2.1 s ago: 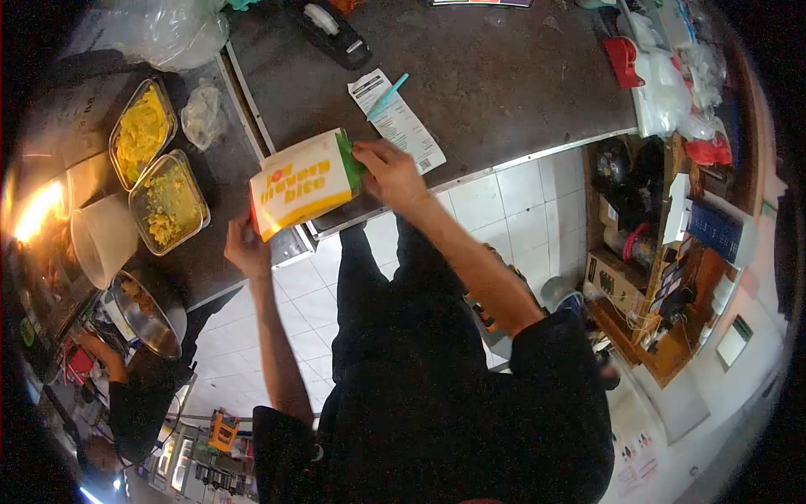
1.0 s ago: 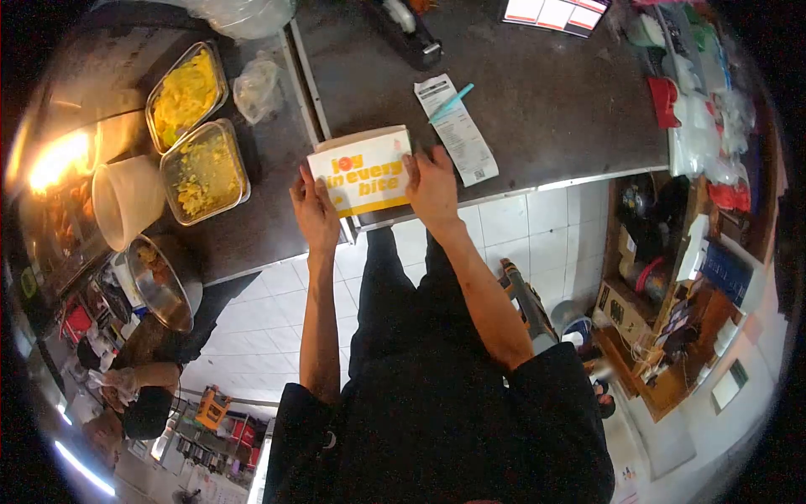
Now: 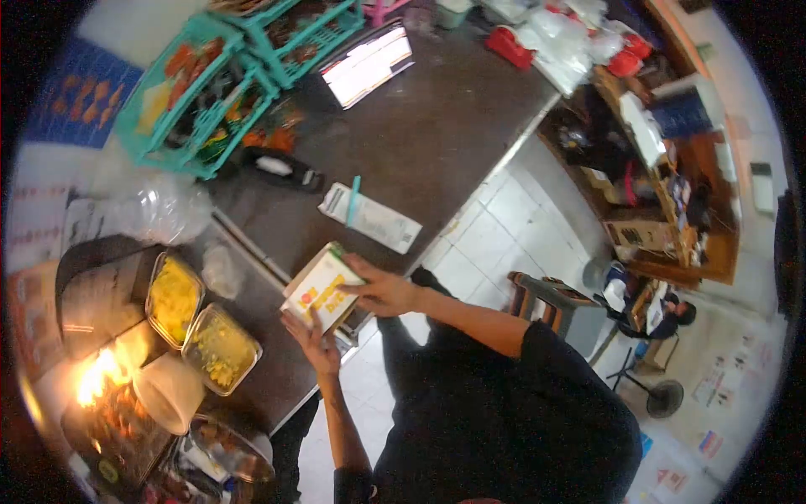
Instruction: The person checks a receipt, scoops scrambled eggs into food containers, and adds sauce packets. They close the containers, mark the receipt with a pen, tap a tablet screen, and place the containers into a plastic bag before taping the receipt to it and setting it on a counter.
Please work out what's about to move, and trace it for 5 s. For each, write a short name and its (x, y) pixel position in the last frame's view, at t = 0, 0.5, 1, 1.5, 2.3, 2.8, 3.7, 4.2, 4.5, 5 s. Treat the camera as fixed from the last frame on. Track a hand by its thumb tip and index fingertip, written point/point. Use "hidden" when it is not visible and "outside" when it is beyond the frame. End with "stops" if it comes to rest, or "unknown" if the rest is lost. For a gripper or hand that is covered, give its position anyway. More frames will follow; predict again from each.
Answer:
white and yellow takeaway box: (324, 291) (318, 287) (312, 287) (312, 281) (365, 252) (436, 155) stops
clear plastic carrier bag: hidden hidden hidden hidden hidden hidden hidden (573, 38) (573, 34) (592, 24)
left hand: (333, 328)/(313, 309) (333, 318)/(326, 299) (331, 314)/(319, 294) (330, 313)/(311, 294) (345, 277)/(341, 269) (422, 178)/(410, 179) (433, 198)/(419, 190) (518, 213)/(497, 213) (578, 86)/(569, 85) (587, 26)/(583, 28)
right hand: (364, 302)/(339, 292) (290, 174)/(300, 173) (332, 178)/(345, 179) (345, 297)/(350, 296) (394, 237)/(397, 225) (425, 99)/(412, 85) (540, 102)/(537, 87) (591, 59)/(589, 55) (564, 31)/(562, 25) (607, 35)/(605, 31)

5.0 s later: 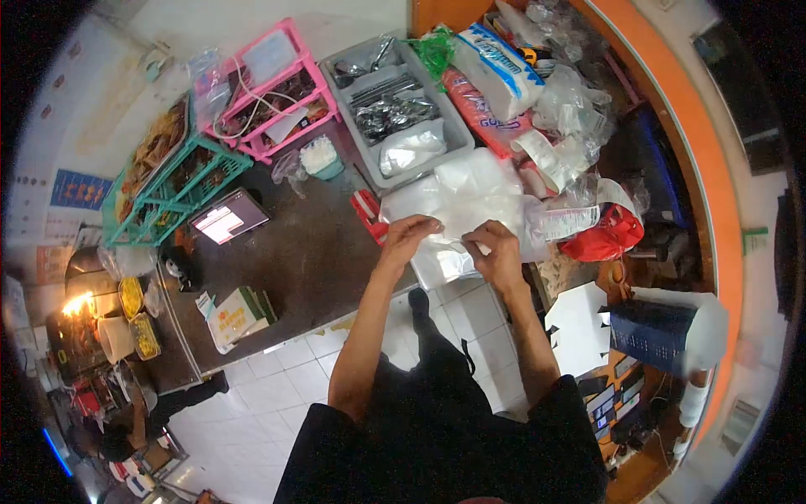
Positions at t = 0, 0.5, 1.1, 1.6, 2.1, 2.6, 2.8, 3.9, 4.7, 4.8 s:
white and yellow takeaway box: (234, 316) (234, 316) (234, 316) (234, 316) (231, 319) (298, 336) (360, 363) (320, 369) (324, 333) (318, 324)
clear plastic carrier bag: (461, 217) (402, 270) (385, 288) (317, 331) (265, 386) (253, 364) (296, 330) (283, 317) (294, 334) (293, 338)
left hand: (433, 226)/(439, 223) (402, 275)/(396, 284) (336, 299)/(333, 289) (314, 337)/(303, 328) (253, 423)/(249, 417) (279, 345)/(280, 337) (294, 315)/(295, 303) (288, 329)/(295, 316) (297, 347)/(302, 341) (299, 349)/(299, 341)
right hand: (469, 245)/(468, 238) (405, 272)/(407, 275) (445, 260)/(433, 244) (351, 319)/(323, 298) (232, 338)/(199, 310) (295, 372)/(259, 326) (353, 408)/(316, 342) (319, 375)/(280, 374) (332, 339)/(296, 336) (333, 335)/(295, 320)

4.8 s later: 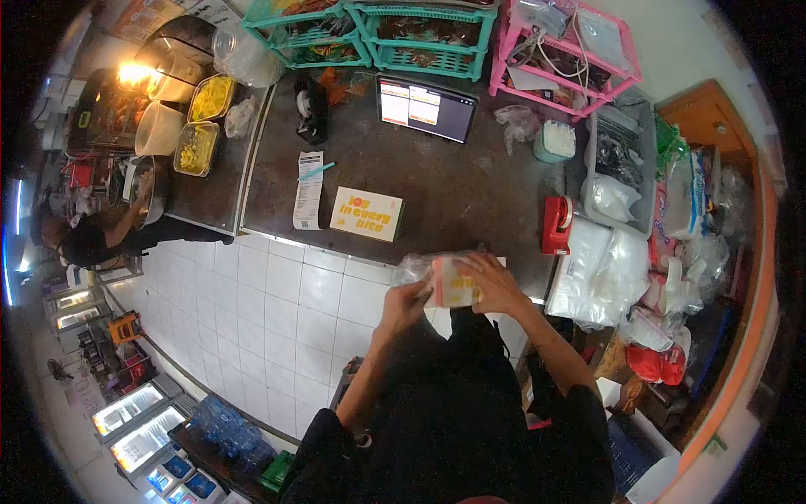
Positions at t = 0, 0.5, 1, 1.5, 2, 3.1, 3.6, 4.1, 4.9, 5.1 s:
white and yellow takeaway box: (460, 281) (481, 257) (487, 242) (472, 235) (467, 236) (489, 234) (489, 234) (489, 234) hidden hidden
white and yellow takeaway box: (366, 213) (366, 213) (366, 213) (366, 213) (366, 213) (366, 213) (366, 213) (369, 212) (504, 244) (483, 239)
clear plastic carrier bag: (426, 277) (434, 228) (472, 227) (465, 238) (470, 232) (501, 245) (492, 239) (494, 249) (507, 244) (527, 238)
left hand: (434, 296)/(433, 286) (430, 298)/(432, 294) (472, 319)/(471, 307) (471, 305)/(470, 291) (459, 282)/(435, 268) (471, 236)/(469, 229) (478, 238)/(477, 220) (468, 291)/(471, 269) (473, 258)/(479, 254) (493, 228)/(503, 220)
right hand: (479, 305)/(455, 268) (472, 267)/(505, 246) (485, 241)/(516, 244) (490, 257)/(500, 247) (472, 248)/(454, 224) (535, 263)/(533, 241) (490, 247)/(486, 229) (359, 237)/(343, 186) (510, 271)/(507, 225) (477, 256)/(473, 217)

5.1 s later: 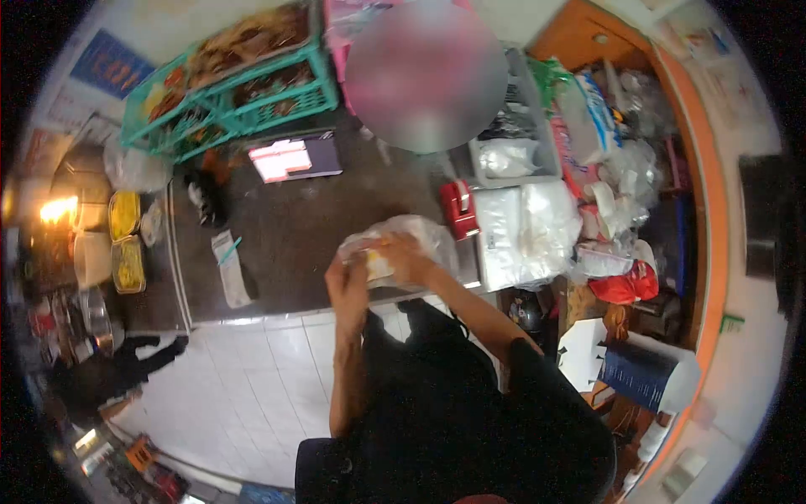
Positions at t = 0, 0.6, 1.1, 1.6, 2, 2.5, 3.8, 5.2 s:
white and yellow takeaway box: (388, 255) (384, 247) (384, 247) (384, 247) (384, 247) (384, 247) (375, 245) (372, 339)
clear plastic carrier bag: (401, 249) (407, 249) (406, 247) (396, 240) (387, 238) (373, 242) (377, 237) (373, 344)
clear disposable plastic glove: hidden (509, 154) (586, 150) (452, 170) (364, 251) hidden hidden hidden
left hand: (364, 255)/(372, 243) (348, 255)/(355, 249) (342, 254)/(347, 246) (345, 249)/(348, 243) (344, 252)/(353, 245) (333, 253)/(347, 262) (390, 260)/(372, 239) (371, 392)/(378, 364)
right hand: (384, 275)/(364, 242) (514, 167)/(517, 149) (603, 134)/(596, 132) (467, 229)/(452, 206) (336, 277)/(332, 280) (335, 284)/(330, 269) (380, 261)/(383, 234) (387, 339)/(360, 298)

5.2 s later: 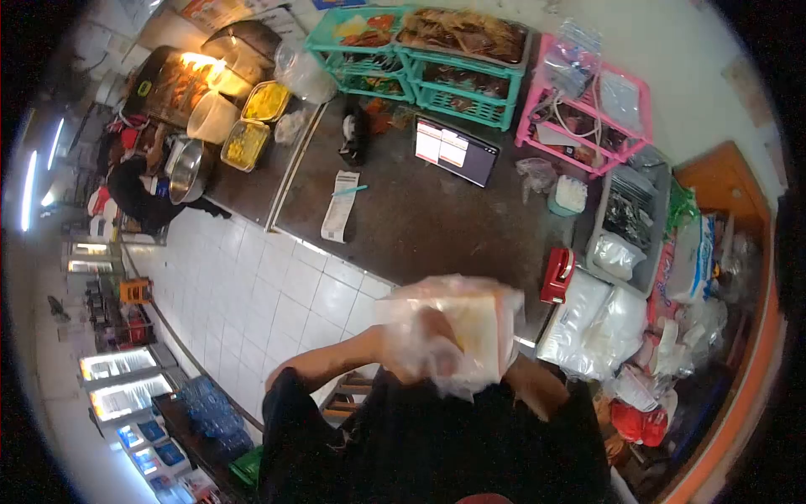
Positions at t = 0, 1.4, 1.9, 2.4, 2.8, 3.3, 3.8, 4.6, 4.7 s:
white and yellow takeaway box: (453, 330) (456, 266) (473, 277) (475, 270) stops
clear plastic carrier bag: (451, 334) (444, 263) (462, 280) (470, 271) (468, 272) (470, 270) (468, 269) (466, 274) (466, 276)
thin white cable tie: hidden hidden hidden (501, 242) (494, 246) (504, 274) (499, 271) (491, 268) (492, 265)
left hand: (430, 369)/(452, 350) (455, 264)/(456, 247) (487, 285)/(488, 277) (504, 253)/(506, 248) (502, 261)/(500, 259) (502, 257)/(502, 256) (494, 280)/(496, 271) (471, 262)/(478, 263) (473, 262)/(479, 263)
right hand: (459, 338)/(456, 294) (483, 310)/(497, 292) (591, 187)/(591, 185) (513, 263)/(512, 260) (506, 268)/(504, 268) (508, 284)/(507, 281) (469, 288)/(472, 283) (493, 271)/(498, 267) (494, 266)/(499, 263)

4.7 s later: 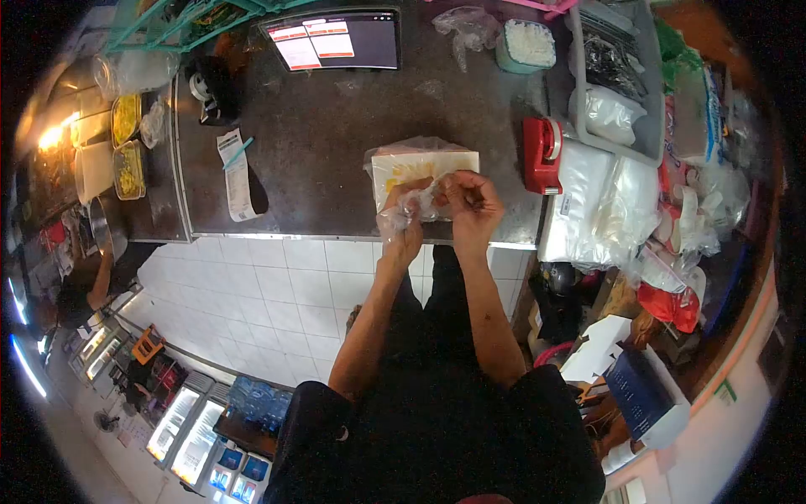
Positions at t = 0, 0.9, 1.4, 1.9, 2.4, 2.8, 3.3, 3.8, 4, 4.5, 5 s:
white and yellow takeaway box: (426, 183) (426, 183) (415, 176) (393, 183) (419, 180) stops
printed paper receipt: (237, 175) (237, 175) (237, 175) (237, 175) (242, 169) (230, 171) (219, 232) (211, 232) (263, 263) (474, 230) (459, 201)
light blue pen: (238, 154) (238, 154) (238, 154) (238, 154) (281, 150) (298, 115) stops
small strip of clear tape: hidden hidden hidden hidden hidden hidden (211, 126) (193, 198) (254, 224) (491, 170) hidden
left hand: (412, 195)/(424, 185) (415, 191)/(420, 185) (431, 206)/(434, 194) (234, 190)/(213, 188) (225, 156)/(214, 154) (214, 163)/(208, 160) (204, 226)/(202, 220) (187, 219)/(191, 210) (237, 238)/(239, 225) (470, 236)/(464, 231) (445, 206)/(441, 200)
right hand: (448, 183)/(455, 176) (440, 183)/(442, 171) (445, 163)/(445, 147) (345, 187)/(341, 177) (284, 159)/(280, 145) (199, 109)/(213, 112) (206, 132)/(220, 144) (192, 200)/(212, 193) (257, 231)/(273, 224) (498, 167)/(503, 156) (471, 147)/(477, 127)

